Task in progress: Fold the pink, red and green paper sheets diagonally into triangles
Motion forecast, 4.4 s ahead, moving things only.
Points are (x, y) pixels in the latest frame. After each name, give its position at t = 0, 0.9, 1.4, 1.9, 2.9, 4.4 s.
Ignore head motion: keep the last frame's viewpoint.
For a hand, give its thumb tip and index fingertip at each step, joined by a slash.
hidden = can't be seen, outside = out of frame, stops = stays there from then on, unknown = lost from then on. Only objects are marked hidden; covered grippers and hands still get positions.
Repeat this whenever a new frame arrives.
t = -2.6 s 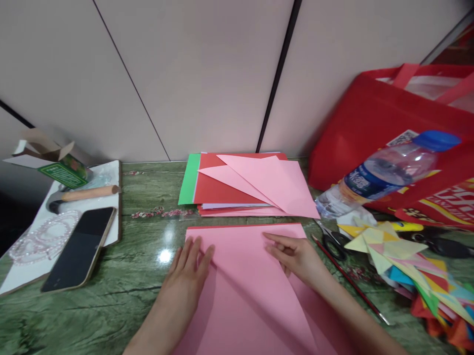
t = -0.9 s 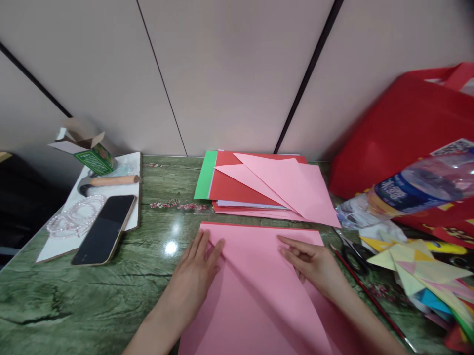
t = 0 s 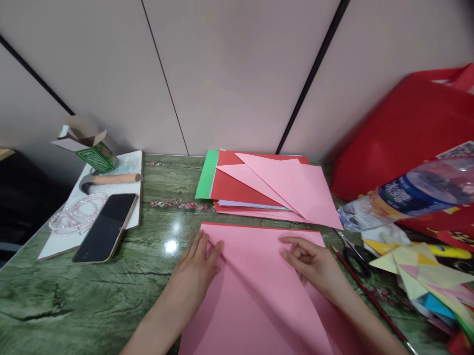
right hand: (281, 251)/(279, 244) (282, 251)/(279, 244) (282, 251)/(279, 244) (282, 250)/(275, 241) (283, 249)/(284, 231) (283, 249)/(286, 234)

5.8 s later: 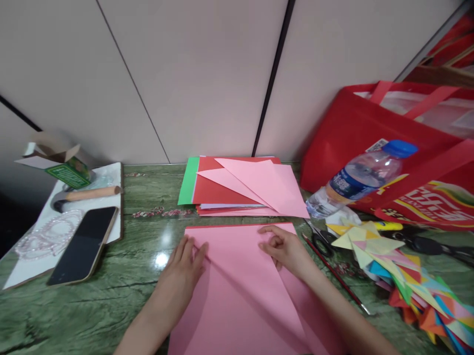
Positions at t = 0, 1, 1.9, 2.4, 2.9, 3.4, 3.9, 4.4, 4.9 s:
pink paper sheet: (253, 275) (264, 276) (264, 279) (267, 282) (267, 284) (268, 286) (265, 283) (265, 283) (262, 284)
left hand: (199, 261)/(206, 245) (203, 271)/(197, 250) (214, 294)/(207, 246) outside/(253, 279) outside/(302, 353) outside/(261, 319) (197, 274)/(203, 251) (185, 257)/(185, 233) (187, 264)/(183, 233)
right hand: (260, 244)/(259, 236) (261, 247)/(258, 238) (261, 268)/(259, 236) (263, 274)/(259, 237) (263, 275)/(259, 237) (262, 274)/(259, 237) (263, 274)/(259, 237) (263, 274)/(260, 237) (261, 312)/(249, 281)

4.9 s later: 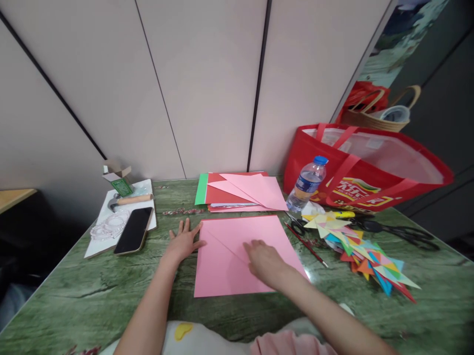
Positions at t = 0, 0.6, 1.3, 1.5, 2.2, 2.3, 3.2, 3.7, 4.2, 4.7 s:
pink paper sheet: (256, 248) (259, 240) (255, 182) (256, 188) stops
pink paper sheet: (224, 274) (224, 274) (224, 274) (224, 274) (238, 256) (238, 255) (239, 248) (239, 240) (236, 232) (235, 231)
left hand: (204, 242)/(201, 223) (207, 255)/(199, 226) (223, 312)/(239, 255) (222, 311)/(239, 256) (218, 266)/(218, 271) (214, 254)/(211, 259) (213, 236)/(213, 229) (216, 260)/(223, 242) (214, 260)/(218, 241) (211, 265)/(216, 242)
right hand: (255, 262)/(248, 248) (263, 244)/(249, 231) (252, 189)/(243, 183) (244, 208)/(236, 199) (247, 256)/(237, 237) (248, 255)/(237, 237) (238, 248)/(236, 248) (245, 238)/(246, 241) (249, 234)/(249, 237) (247, 234)/(248, 237)

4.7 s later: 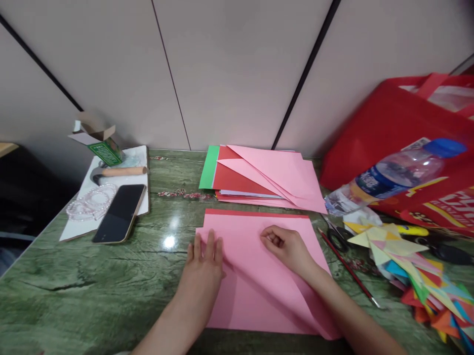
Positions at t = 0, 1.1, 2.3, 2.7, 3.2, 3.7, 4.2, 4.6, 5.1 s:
right hand: (264, 239)/(263, 241) (268, 233)/(268, 232) (271, 233)/(264, 225) (271, 233)/(265, 225) (271, 232)/(265, 224) (271, 233)/(265, 225) stops

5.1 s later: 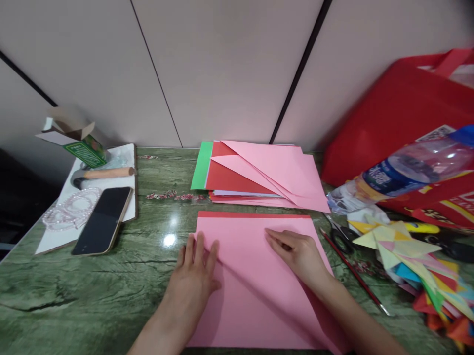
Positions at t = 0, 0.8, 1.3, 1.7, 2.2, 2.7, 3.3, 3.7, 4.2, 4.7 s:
left hand: (212, 279)/(215, 244) (211, 278)/(216, 242) (207, 278)/(215, 243) (218, 279)/(218, 243) (241, 302)/(239, 250) outside/(261, 276) outside/(321, 350) outside/(310, 329) outside/(259, 272) (217, 248)/(204, 218)
right hand: (270, 239)/(265, 231) (271, 237)/(266, 228) (272, 237)/(265, 230) (270, 236)/(271, 237) (263, 262)/(273, 248) (267, 248)/(268, 238) (262, 240)/(266, 232) (263, 240)/(267, 234) (270, 242)/(270, 238) (271, 251)/(270, 240)

